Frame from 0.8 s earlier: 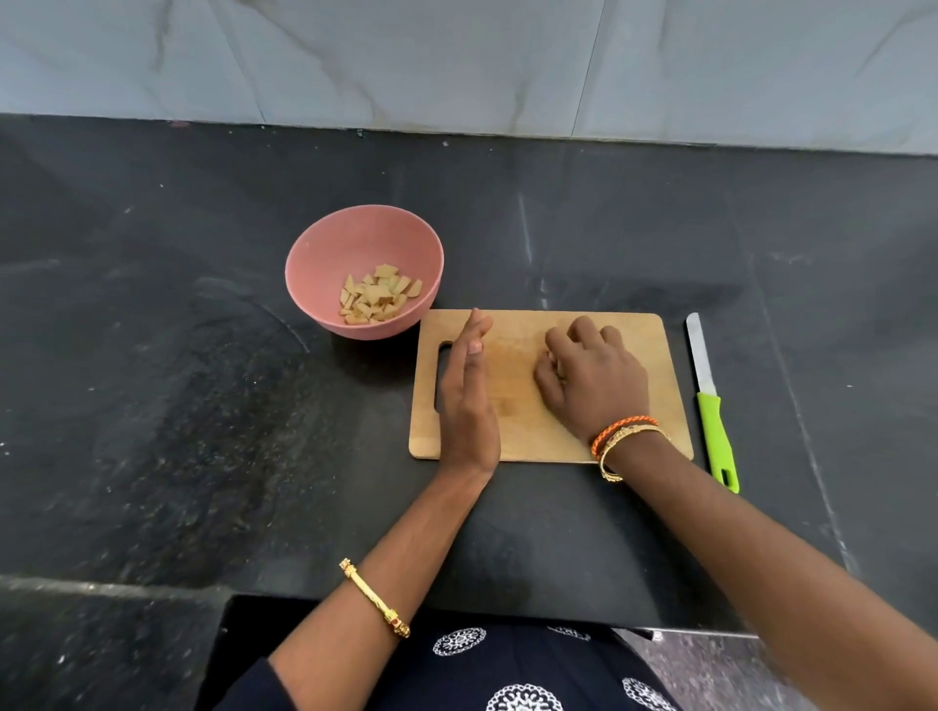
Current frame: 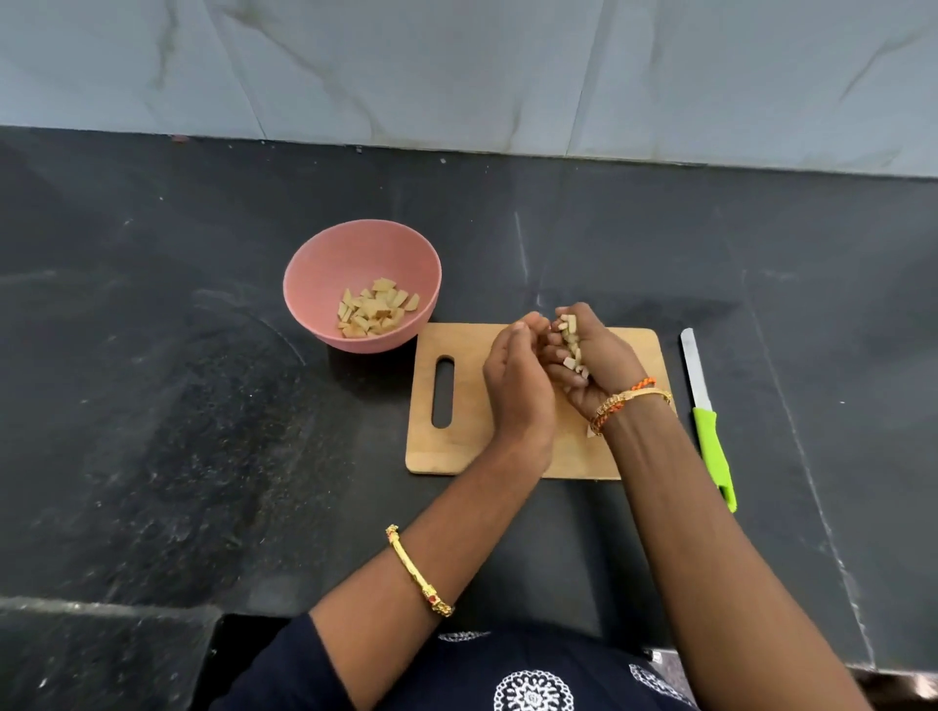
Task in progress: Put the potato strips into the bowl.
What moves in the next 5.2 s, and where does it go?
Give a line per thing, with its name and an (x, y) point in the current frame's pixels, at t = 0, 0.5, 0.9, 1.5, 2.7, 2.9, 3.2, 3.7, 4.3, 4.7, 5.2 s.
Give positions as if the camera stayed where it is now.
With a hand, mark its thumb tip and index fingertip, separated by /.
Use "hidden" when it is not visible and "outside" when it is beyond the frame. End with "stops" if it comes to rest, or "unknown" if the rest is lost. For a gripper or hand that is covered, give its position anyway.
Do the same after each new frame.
handful of potato strips: (572, 344) (382, 250) hidden hidden hidden hidden hidden hidden hidden hidden hidden
small bunch of potato strips: hidden hidden hidden hidden hidden (562, 409) (582, 395) (618, 370) (584, 382) (562, 389) hidden
small potato piece: hidden hidden hidden hidden hidden hidden (537, 386) (538, 384) (530, 383) (524, 382) (517, 381)
left hand: (519, 331)/(546, 317) (300, 203)/(313, 204) (301, 288)/(304, 256) (292, 272)/(259, 243) (500, 346)/(507, 329) (504, 349)/(511, 330) (488, 343)/(505, 331) (552, 388)/(545, 366) (554, 397)/(543, 374) (531, 365)/(524, 361) (514, 372)/(516, 364)
right hand: (554, 311)/(555, 327) (356, 221)/(366, 240) (328, 241)/(345, 268) (374, 191)/(353, 186) (577, 405)/(557, 393) (559, 393)/(543, 391) (546, 363)/(535, 360) (594, 339)/(591, 358) (560, 385)/(566, 389) (526, 396)/(532, 385) (530, 396)/(541, 391)

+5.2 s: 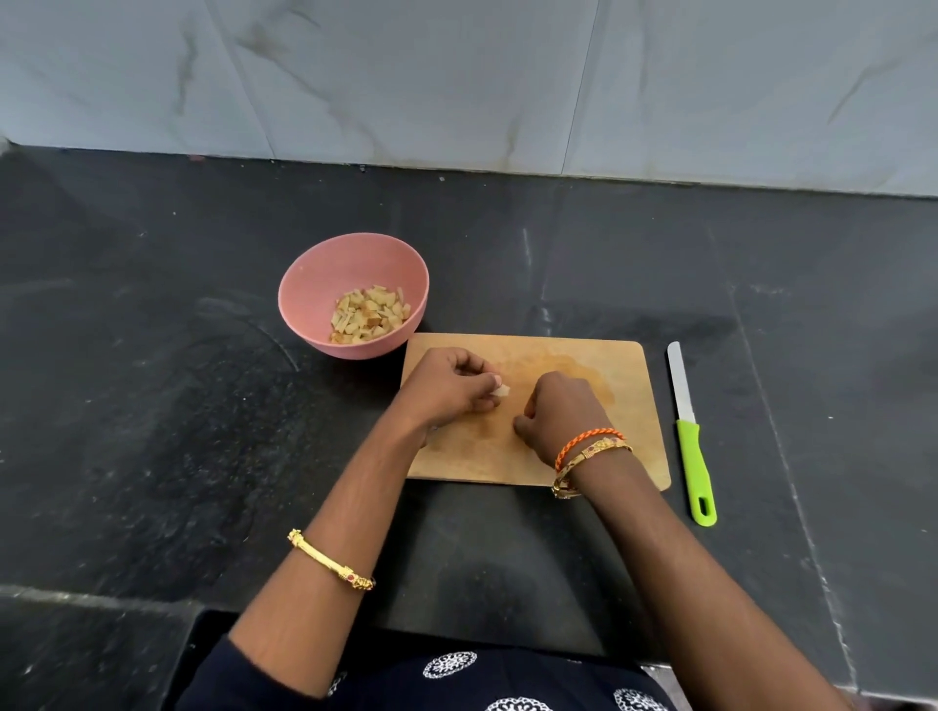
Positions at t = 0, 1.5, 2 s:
left hand: (498, 381)/(500, 373) (313, 242)/(309, 217) (284, 283)/(306, 255)
right hand: (513, 405)/(526, 401) (351, 253)/(353, 247) (413, 285)/(419, 274)

